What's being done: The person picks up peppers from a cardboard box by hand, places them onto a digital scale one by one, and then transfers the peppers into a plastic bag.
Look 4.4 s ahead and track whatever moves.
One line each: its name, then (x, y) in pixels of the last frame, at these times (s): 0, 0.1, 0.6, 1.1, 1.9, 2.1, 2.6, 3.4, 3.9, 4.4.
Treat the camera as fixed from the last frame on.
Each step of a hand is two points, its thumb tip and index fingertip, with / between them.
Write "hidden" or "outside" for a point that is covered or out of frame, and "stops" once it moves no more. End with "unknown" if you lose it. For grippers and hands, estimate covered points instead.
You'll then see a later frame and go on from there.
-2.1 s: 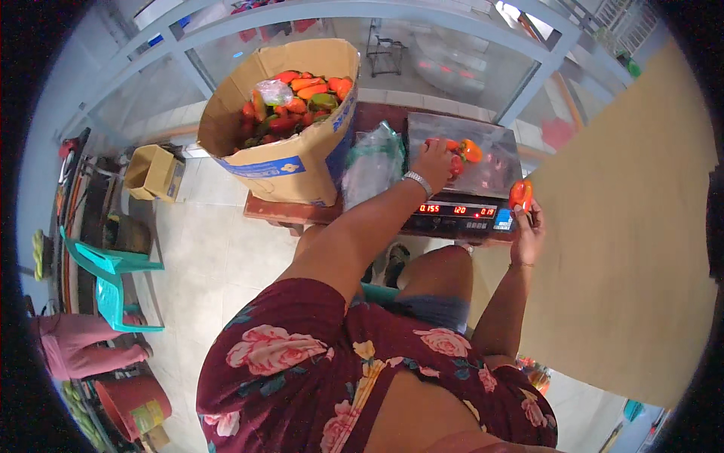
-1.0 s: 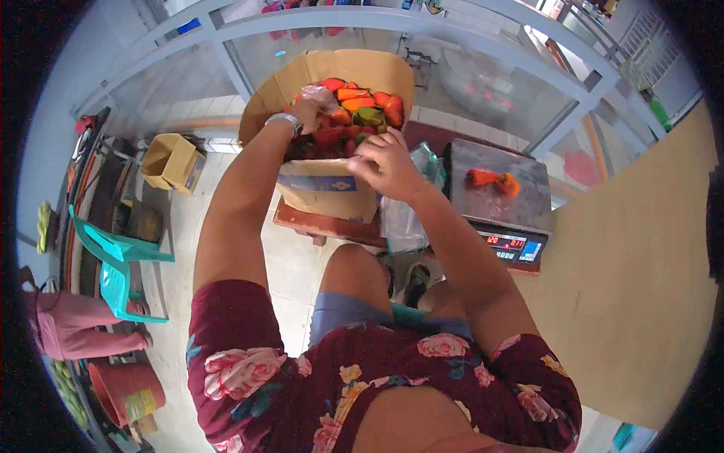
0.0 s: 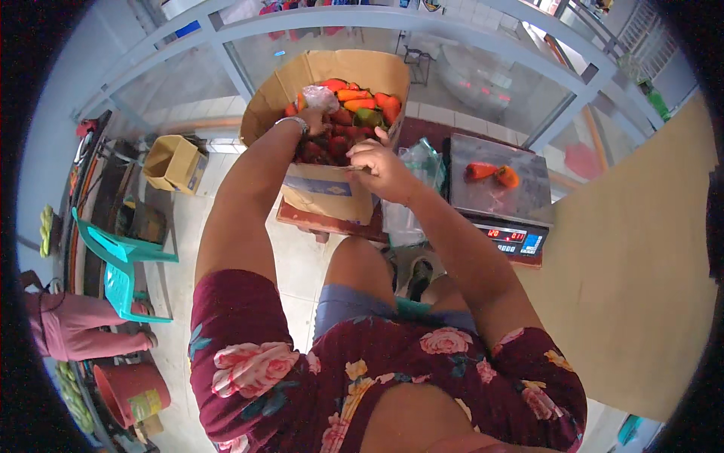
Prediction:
small curved red pepper: hidden hidden hidden (332, 110) (483, 190) (484, 199) (479, 193) (475, 187) stops
glossy tapered red pepper: hidden hidden hidden (383, 102) (507, 195) (498, 190) stops
left hand: (327, 126)/(332, 120) (331, 122)/(340, 116) (377, 143)/(380, 136) (372, 103)/(358, 110) (480, 194)/(489, 184) (481, 194)/(491, 190) (474, 202)/(482, 180) (467, 197)/(469, 178) (468, 196)/(469, 175) (486, 186)/(490, 158)
right hand: (358, 175)/(359, 172) (367, 179)/(366, 175) (373, 199)/(377, 196) (444, 154)/(443, 142) (507, 204)/(514, 198) (499, 199)/(506, 193) (488, 229)/(495, 223) (468, 271)/(470, 259) (469, 268)/(470, 264) (468, 272)/(470, 265)

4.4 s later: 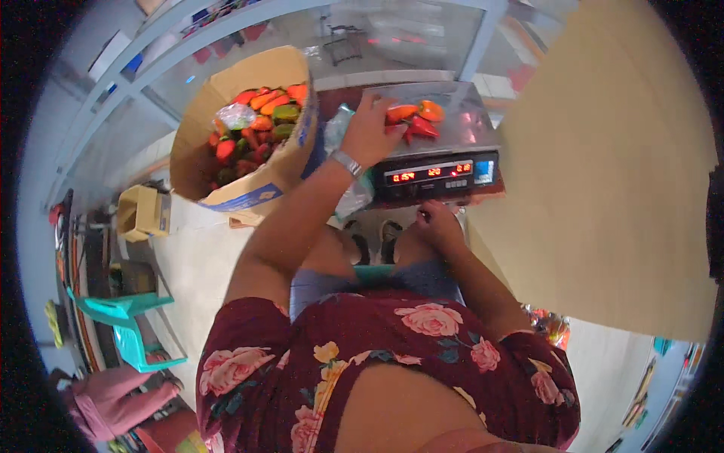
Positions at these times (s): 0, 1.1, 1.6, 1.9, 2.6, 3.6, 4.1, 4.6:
small curved red pepper: (399, 131) (399, 131) (399, 131) (399, 131) (434, 121) (521, 171) (514, 170) (508, 165)
blocky red pepper: hidden (261, 125) (250, 123) (276, 65) (376, 135) (393, 133) (393, 133) (399, 135)
left hand: (396, 127)/(389, 98) (251, 134)/(255, 125) (248, 116)/(250, 112) (257, 56)/(280, 55) (381, 148)/(373, 121) (399, 154)/(382, 112) (393, 159)/(384, 115) (393, 146)/(397, 123)
right hand: (420, 219)/(421, 212) (425, 214)/(426, 213) (420, 198)/(421, 192) (407, 135)/(405, 121) (429, 131)/(437, 124) (522, 176)/(527, 175) (514, 175)/(520, 173) (507, 171)/(513, 169)

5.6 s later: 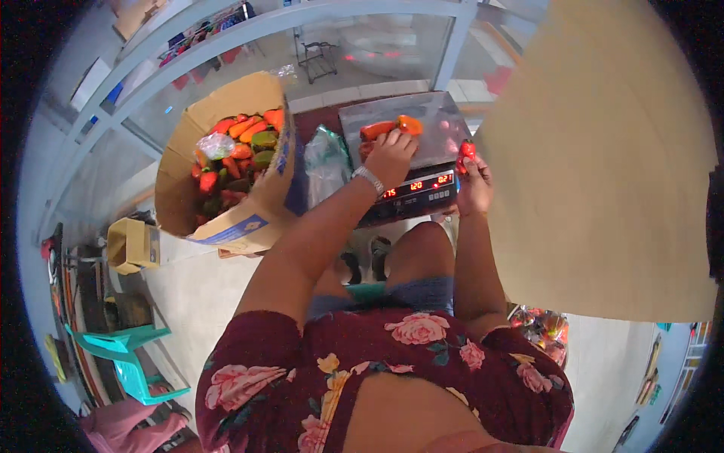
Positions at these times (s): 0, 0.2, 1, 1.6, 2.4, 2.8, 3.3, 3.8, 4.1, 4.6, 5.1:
small curved red pepper: (466, 155) (479, 167) (460, 149) (398, 148) (398, 148) (402, 142) (383, 93) hidden hidden hidden hidden
glossy tapered red pepper: hidden hidden (432, 124) (311, 222) (330, 240) (209, 174) hidden hidden hidden hidden hidden
orange pepper with long stem: hidden hidden hidden hidden hidden hidden hidden hidden hidden (266, 91) (425, 141)
left hand: (405, 157)/(410, 141) (410, 153)/(413, 141) (433, 136)/(431, 124) (307, 220)/(303, 205) (325, 234)/(331, 224) (219, 175)/(216, 160) (244, 140)/(247, 136) (247, 128)/(251, 111) (259, 129)/(255, 115) (247, 84)/(253, 79) (303, 139)/(276, 106)
right hand: (467, 159)/(472, 155) (480, 172)/(484, 169) (457, 157)/(462, 153) (439, 135)/(439, 136) (422, 147)/(424, 143) (406, 146)/(413, 140) (392, 103)/(397, 94) (283, 139)/(282, 123) (285, 166)/(281, 163) (295, 121)/(308, 86) (426, 148)/(436, 135)

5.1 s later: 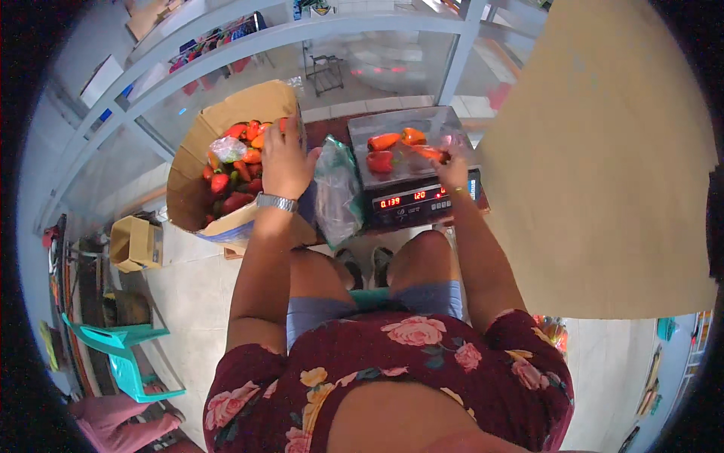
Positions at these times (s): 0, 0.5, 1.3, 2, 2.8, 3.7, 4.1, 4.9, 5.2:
long orange-red pepper: (384, 142) (384, 142) (384, 142) (384, 142) (384, 142) (384, 142) (373, 122) (488, 100) (483, 102)
orange pepper with long stem: (428, 153) (408, 158) stops
short red pepper: hidden hidden hidden hidden (215, 121) (355, 138) (349, 133) (383, 143) (383, 143)
left hand: (315, 146)/(292, 113) (311, 147)/(285, 117) (311, 149)/(292, 126) (216, 160)/(218, 150) (206, 124)/(210, 117) (364, 146)/(355, 139) (358, 145)/(343, 131) (383, 130)/(367, 124) (381, 127)/(365, 122)
right hand: (428, 160)/(438, 148) (420, 172)/(432, 159) (408, 238)/(408, 230) (416, 235)/(417, 230) (413, 232)/(414, 228) (397, 139)/(390, 126) (375, 130)/(374, 117) (490, 100)/(493, 93) (481, 102)/(485, 95)

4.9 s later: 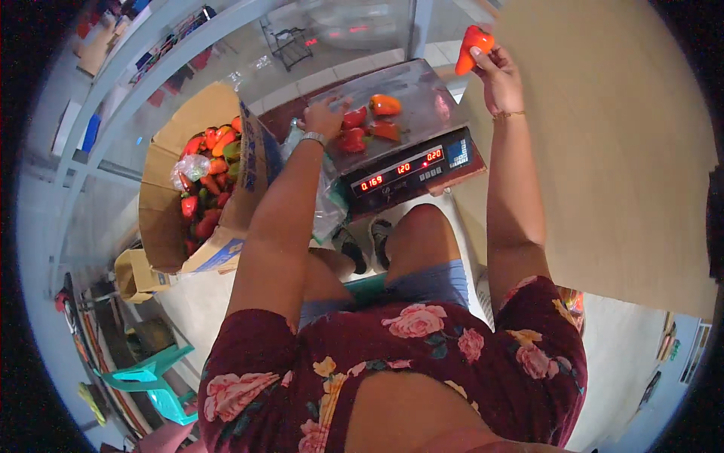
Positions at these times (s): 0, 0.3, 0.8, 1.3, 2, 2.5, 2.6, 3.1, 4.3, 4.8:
long orange-red pepper: (473, 49) (467, 52) (235, 105) (213, 175) stops
clear plastic bag: hidden hidden hidden (317, 183) (325, 233) (316, 256) (315, 257) (306, 253) (278, 248) (280, 251)
left hand: (355, 100)/(337, 96) (351, 98)/(334, 95) (236, 128)/(222, 116) (198, 251)/(180, 243) (261, 238)/(244, 216) (263, 238)/(268, 233) (261, 238)/(266, 232) (260, 234)/(261, 226) (228, 220)/(226, 217) (239, 226)/(235, 221)
right hand: (475, 49)/(478, 40) (465, 53)/(468, 44) (307, 145)/(303, 127) (319, 195)/(309, 174) (304, 207)/(291, 190) (321, 196)/(307, 175) (321, 196)/(307, 175) (321, 214)/(318, 210) (300, 201)/(313, 195) (308, 208)/(320, 209)

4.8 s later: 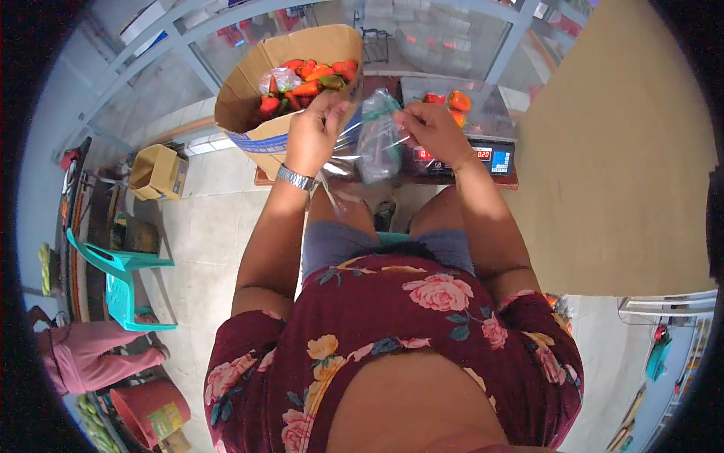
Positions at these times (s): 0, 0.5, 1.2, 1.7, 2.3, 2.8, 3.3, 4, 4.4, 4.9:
orange pepper with long stem: (458, 118) (458, 118) (458, 118) (458, 118) (458, 118) (458, 118) (458, 118) (458, 118) (447, 112) (432, 104)
clear plastic bag: (360, 144) (367, 143) (389, 172) (384, 190) (401, 186) (418, 152) (414, 127) (406, 115) (393, 113) (397, 120)
left hand: (344, 105)/(339, 103) (348, 105)/(337, 103) (383, 184)/(380, 182) (359, 176)/(355, 174) (377, 191)/(376, 191) (401, 155)/(401, 132) (386, 126)/(395, 115) (378, 122)/(386, 112) (371, 122)/(368, 112) (376, 122)/(377, 108)
right hand: (398, 121)/(404, 128) (403, 130)/(408, 136) (408, 177)/(417, 174) (409, 194)/(410, 183) (429, 183)/(430, 178) (434, 158)/(427, 145) (447, 136)/(443, 126) (442, 108)/(441, 102) (430, 124)/(431, 105) (434, 112)/(441, 96)

